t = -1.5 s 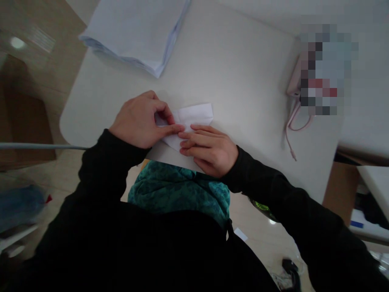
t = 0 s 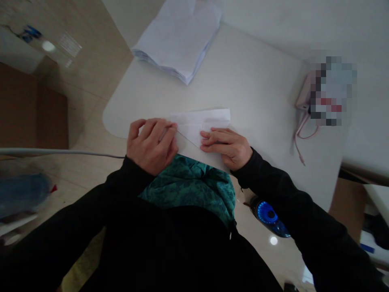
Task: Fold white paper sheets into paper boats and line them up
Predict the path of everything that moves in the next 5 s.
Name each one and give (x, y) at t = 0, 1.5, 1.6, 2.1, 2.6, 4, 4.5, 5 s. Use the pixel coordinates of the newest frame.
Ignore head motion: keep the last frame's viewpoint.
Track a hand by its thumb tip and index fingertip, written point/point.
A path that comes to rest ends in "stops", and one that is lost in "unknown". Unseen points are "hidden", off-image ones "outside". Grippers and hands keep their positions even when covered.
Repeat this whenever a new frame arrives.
folded white paper sheet: (192, 131) (206, 131) (209, 132) (215, 137) (212, 129) (233, 97) (253, 73) (259, 65)
left hand: (172, 143)/(180, 129) (200, 140)/(192, 112) (204, 139)/(199, 113) (212, 127)/(211, 125) (218, 114)/(210, 103) (244, 81)/(244, 82) (242, 86)/(252, 68) (245, 84)/(256, 63)
right hand: (218, 145)/(202, 153) (212, 159)/(198, 147) (208, 165)/(198, 151) (221, 120)/(226, 107) (213, 130)/(222, 126) (249, 86)/(244, 90) (262, 89)/(260, 79) (260, 90)/(264, 76)

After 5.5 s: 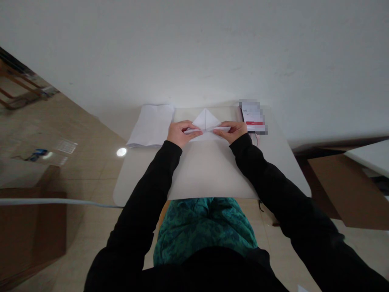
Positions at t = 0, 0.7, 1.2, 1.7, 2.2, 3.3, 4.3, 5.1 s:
folded white paper sheet: (205, 124) (205, 127) (202, 137) (205, 137) (213, 116) (199, 128) (200, 126) (206, 119)
left hand: (203, 133)/(198, 131) (201, 131)/(189, 127) (208, 146)/(207, 123) (202, 142)/(201, 114) (192, 123)/(185, 113) (197, 131)/(192, 115) (191, 129)/(190, 122) (203, 127)/(197, 128)
right hand: (213, 130)/(217, 129) (213, 129)/(225, 128) (205, 142)/(208, 140) (211, 136)/(214, 132) (223, 122)/(226, 123) (209, 137)/(207, 135) (211, 137)/(212, 133) (215, 126)/(219, 126)

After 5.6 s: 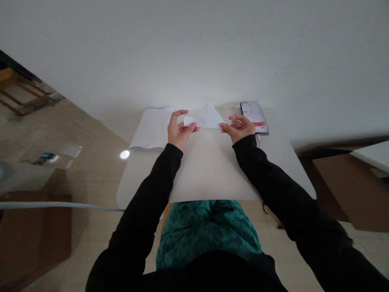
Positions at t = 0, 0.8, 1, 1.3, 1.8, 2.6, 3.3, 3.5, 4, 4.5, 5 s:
folded white paper sheet: (208, 118) (204, 123) (206, 125) (207, 122) (209, 119) (213, 117) (201, 134) (198, 135) (219, 127) (206, 143) (206, 136)
left hand: (198, 125)/(188, 113) (206, 128)/(195, 120) (209, 131)/(204, 133) (200, 122)/(201, 131) (200, 123)/(198, 125) (195, 119)/(195, 118) (201, 139)/(210, 137) (201, 135)/(207, 137) (195, 117)/(193, 116) (203, 135)/(200, 128) (204, 146)/(207, 141)
right hand: (222, 125)/(230, 120) (215, 130)/(222, 124) (210, 135)/(216, 129) (213, 130)/(217, 132) (218, 128)/(220, 130) (221, 126)/(221, 127) (217, 129)/(219, 124) (214, 133)/(217, 128) (218, 135)/(213, 133) (214, 145)/(203, 143) (210, 146)/(201, 145)

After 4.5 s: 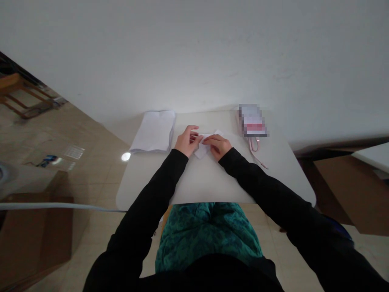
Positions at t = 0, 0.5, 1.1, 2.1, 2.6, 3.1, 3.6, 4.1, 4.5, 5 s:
left hand: (202, 138)/(199, 130) (203, 149)/(206, 144) (196, 152)/(192, 145) (199, 150)/(193, 151) (200, 147)/(188, 148) (203, 149)/(195, 144) (203, 149)/(195, 144) (187, 149)/(190, 146) (202, 159)/(209, 150) (192, 157)/(187, 153)
right hand: (213, 148)/(202, 146) (209, 148)/(200, 147) (221, 145)/(216, 146) (206, 150)/(211, 152) (207, 150)/(214, 150) (207, 149)/(214, 149) (207, 154)/(204, 154) (216, 154)/(212, 152) (218, 154)/(216, 153) (219, 154)/(217, 154)

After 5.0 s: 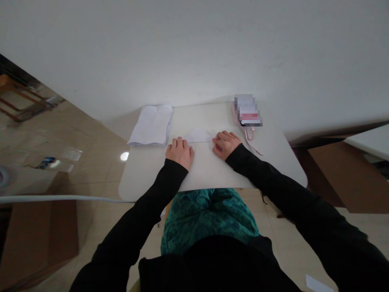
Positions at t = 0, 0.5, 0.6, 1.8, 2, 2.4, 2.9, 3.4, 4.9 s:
folded white paper sheet: (199, 136) (205, 133) (205, 131) (201, 122) (201, 124) (199, 127) (200, 127) (200, 129) (202, 118)
left hand: (190, 148)/(185, 145) (195, 136)/(198, 135) (199, 137)/(199, 133) (193, 118)/(190, 117) (198, 123)/(200, 129) (200, 136)/(200, 131) (202, 133)/(199, 127) (204, 131)/(197, 132) (189, 116)/(188, 114)
right hand: (216, 144)/(214, 145) (215, 140)/(213, 131) (215, 136)/(213, 132) (211, 124)/(212, 121) (211, 124)/(212, 121) (209, 130)/(211, 126) (212, 121)/(212, 124) (210, 127)/(208, 131) (213, 121)/(215, 122)

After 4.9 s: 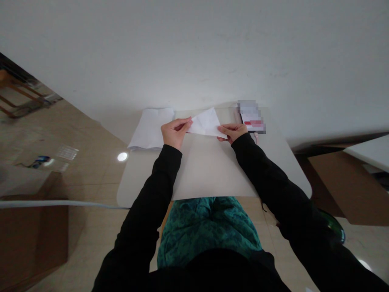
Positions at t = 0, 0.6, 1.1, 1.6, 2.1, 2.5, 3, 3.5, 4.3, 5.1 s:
folded white paper sheet: (206, 124) (207, 123) (208, 126) (207, 118) (208, 116) (200, 121) (194, 118) (195, 120) (194, 119) (211, 132)
left hand: (193, 121)/(191, 119) (193, 121)/(192, 122) (195, 128)/(195, 124) (195, 130)/(193, 123) (193, 121)/(191, 119) (182, 115)/(178, 106) (202, 126)/(201, 124) (205, 129)/(202, 124) (208, 131)/(203, 123) (203, 140)/(201, 117)
right hand: (217, 127)/(218, 128) (219, 125)/(220, 126) (219, 128)/(222, 126) (221, 130)/(221, 121) (223, 122)/(225, 117) (214, 130)/(213, 127) (209, 134)/(207, 132) (208, 133)/(211, 133) (209, 129)/(209, 132) (222, 125)/(222, 125)

